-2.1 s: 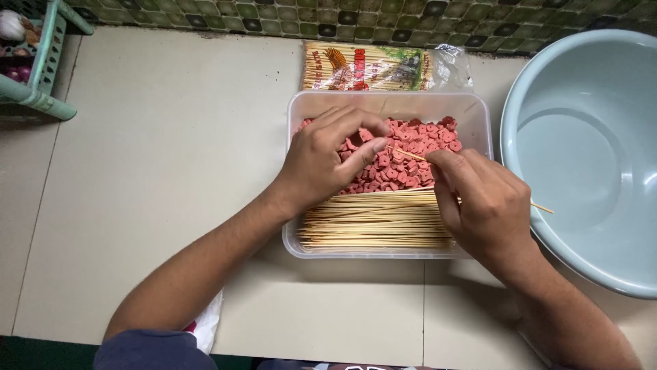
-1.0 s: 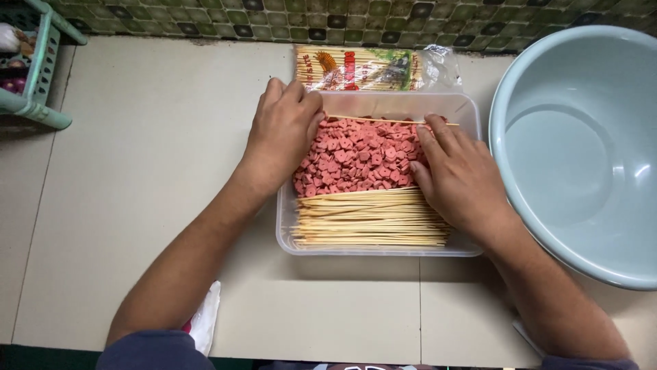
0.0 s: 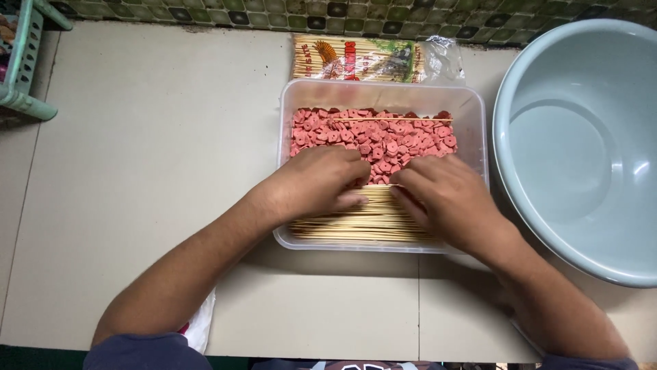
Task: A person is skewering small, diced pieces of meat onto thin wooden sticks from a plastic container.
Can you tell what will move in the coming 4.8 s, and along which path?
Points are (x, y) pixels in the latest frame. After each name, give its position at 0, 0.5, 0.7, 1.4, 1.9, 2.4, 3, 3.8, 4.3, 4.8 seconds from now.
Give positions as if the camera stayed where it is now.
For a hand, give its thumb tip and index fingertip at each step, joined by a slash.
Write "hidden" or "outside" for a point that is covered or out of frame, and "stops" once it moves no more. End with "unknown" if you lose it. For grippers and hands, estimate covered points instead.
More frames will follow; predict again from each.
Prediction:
thin wooden skewer: hidden hidden hidden hidden hidden hidden (385, 178) (399, 177) (404, 178) (420, 170)
left hand: (357, 201)/(354, 183) (351, 207)/(348, 189) (352, 204)/(349, 192) (356, 204)/(348, 193) (355, 198)/(347, 190) (359, 185)/(357, 172) (352, 182)/(356, 166) (363, 176)/(359, 164) (363, 176)/(358, 164) (361, 168)/(360, 160)
right hand: (394, 191)/(398, 184) (387, 205)/(393, 195) (389, 206)/(393, 197) (394, 207)/(394, 195) (393, 202)/(393, 194) (397, 186)/(400, 182) (391, 186)/(395, 183) (390, 180)/(389, 175) (390, 179)/(386, 174) (399, 173)/(390, 164)

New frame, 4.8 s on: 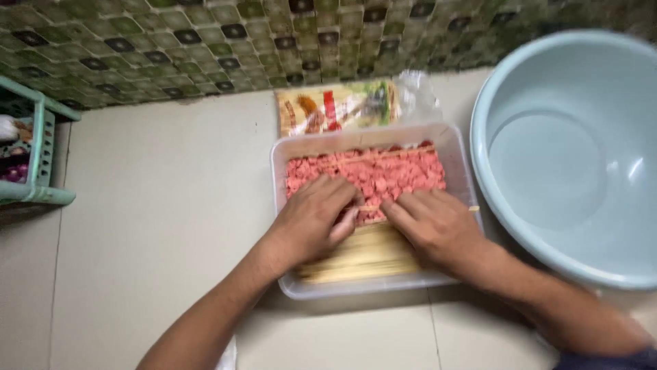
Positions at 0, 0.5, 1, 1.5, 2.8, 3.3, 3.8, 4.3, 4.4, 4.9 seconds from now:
thin wooden skewer: (413, 208) (409, 212) (413, 207) (415, 207) (416, 206) (417, 205) (417, 204) (414, 204) (403, 196) (379, 168)
left hand: (356, 212)/(354, 204) (350, 208)/(363, 196) (350, 212)/(353, 204) (321, 207)/(332, 187) (328, 193)/(327, 185) (329, 192)/(332, 186) (332, 196)/(333, 186) (330, 201)/(333, 197) (321, 195)/(323, 191) (307, 182)/(303, 176)
right hand: (393, 214)/(383, 205) (395, 211)/(382, 204) (404, 207)/(391, 198) (408, 213)/(395, 201) (410, 211)/(397, 197) (411, 210)/(397, 196) (409, 210)/(395, 195) (405, 203)/(392, 191) (409, 196)/(396, 192) (404, 193)/(397, 171)

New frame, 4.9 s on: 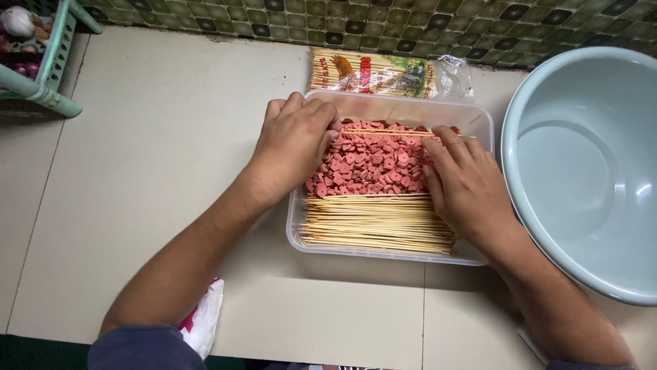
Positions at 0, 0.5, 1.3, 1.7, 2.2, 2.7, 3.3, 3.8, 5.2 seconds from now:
thin wooden skewer: hidden hidden hidden hidden (385, 197) (434, 180) (449, 192) (455, 188) (452, 182)
left hand: (332, 137)/(328, 130) (328, 132)/(327, 130) (367, 189)/(361, 181) (359, 199)/(351, 191) (362, 193)/(353, 188) (361, 164)/(358, 158) (375, 174)/(373, 167) (351, 179)/(358, 165) (363, 159)/(361, 149)
right hand: (428, 165)/(425, 142) (416, 176)/(413, 145) (412, 192)/(401, 184) (404, 205)/(398, 200) (402, 202)/(398, 192) (424, 180)/(423, 175) (422, 184)/(412, 178) (424, 186)/(414, 176) (428, 173)/(420, 168)

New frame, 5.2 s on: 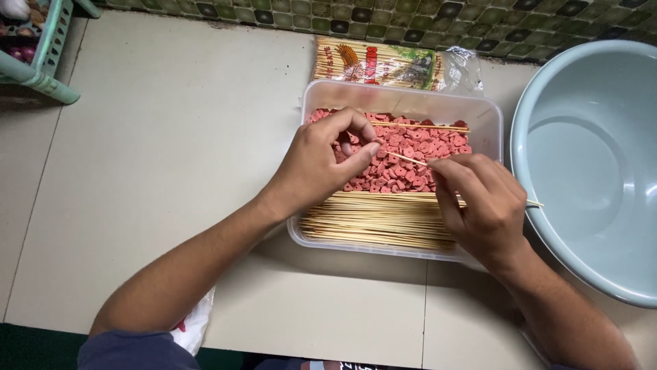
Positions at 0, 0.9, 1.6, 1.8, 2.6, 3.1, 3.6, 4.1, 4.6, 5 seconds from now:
thin wooden skewer: (464, 179) (464, 177) (453, 161) (436, 153) (413, 128) stops
small pink meat slice: (380, 146) (387, 151) (374, 147) (360, 132) hidden hidden hidden hidden hidden hidden
left hand: (372, 153)/(370, 143) (380, 155)/(378, 150) (362, 150)/(364, 141) (348, 137)/(351, 130) (336, 126)/(334, 122) (332, 125)/(335, 118) (359, 166)/(360, 148) (363, 204)/(365, 188) (358, 198)/(359, 192) (359, 199)/(359, 194)
right hand: (439, 169)/(431, 164) (438, 167)/(433, 161) (442, 158)/(436, 154) (448, 154)/(440, 156) (426, 172)/(420, 135) (420, 176)/(420, 135) (421, 186)/(412, 177) (407, 212)/(404, 202) stops

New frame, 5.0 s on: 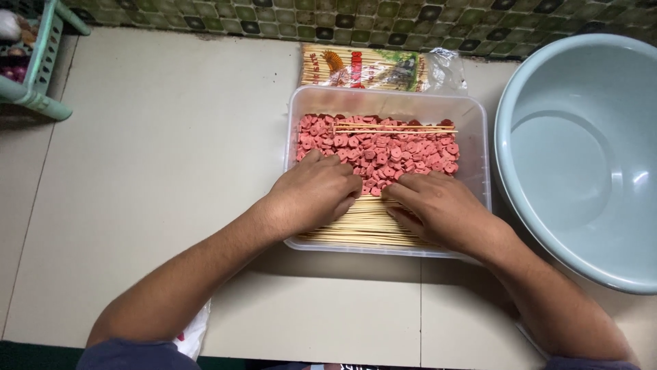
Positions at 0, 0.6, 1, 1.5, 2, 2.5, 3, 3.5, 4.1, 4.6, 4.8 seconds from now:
thin wooden skewer: hidden hidden hidden hidden (419, 171) (435, 181) (433, 178) (441, 173) stops
left hand: (349, 200)/(349, 195) (350, 197)/(346, 194) (352, 196)/(348, 191) (357, 211)/(350, 196) (340, 173)/(338, 170) (334, 173)/(340, 164) (327, 166)/(335, 164) (353, 149)/(356, 148) (357, 147)/(363, 147) (357, 154)/(362, 147) (358, 156)/(363, 150)
right hand: (397, 211)/(392, 198) (397, 208)/(394, 198) (396, 209)/(396, 199) (400, 204)/(400, 199) (414, 176)/(415, 168) (414, 177)/(404, 173) (417, 176)/(407, 170) (424, 167)/(416, 161) stops

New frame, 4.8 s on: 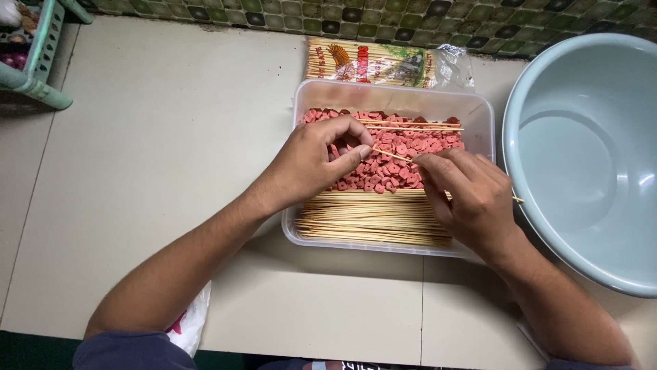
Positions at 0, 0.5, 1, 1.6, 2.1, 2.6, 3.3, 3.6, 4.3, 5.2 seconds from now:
thin wooden skewer: (447, 174) (426, 147) (416, 131) (408, 133) stops
thin wooden skewer: hidden hidden hidden hidden hidden hidden hidden hidden (394, 199) (436, 181)
small pink meat slice: (371, 148) (349, 126) hidden hidden hidden hidden hidden hidden hidden hidden
left hand: (363, 151)/(368, 145) (341, 133)/(342, 127) (338, 127)/(336, 126) (334, 129)/(330, 127) (336, 131)/(336, 124) (359, 217)/(361, 193) (358, 215)/(354, 207) (357, 217)/(352, 209) (365, 201)/(363, 192) (366, 176)/(379, 160)
right hand: (426, 167)/(420, 160) (439, 150)/(430, 145) (426, 161)/(418, 136) (410, 181)/(409, 138) (410, 174)/(407, 134) (394, 215)/(393, 201) (402, 215)/(396, 204) (402, 214)/(398, 205) (400, 204)/(406, 198) (421, 183)/(407, 174)

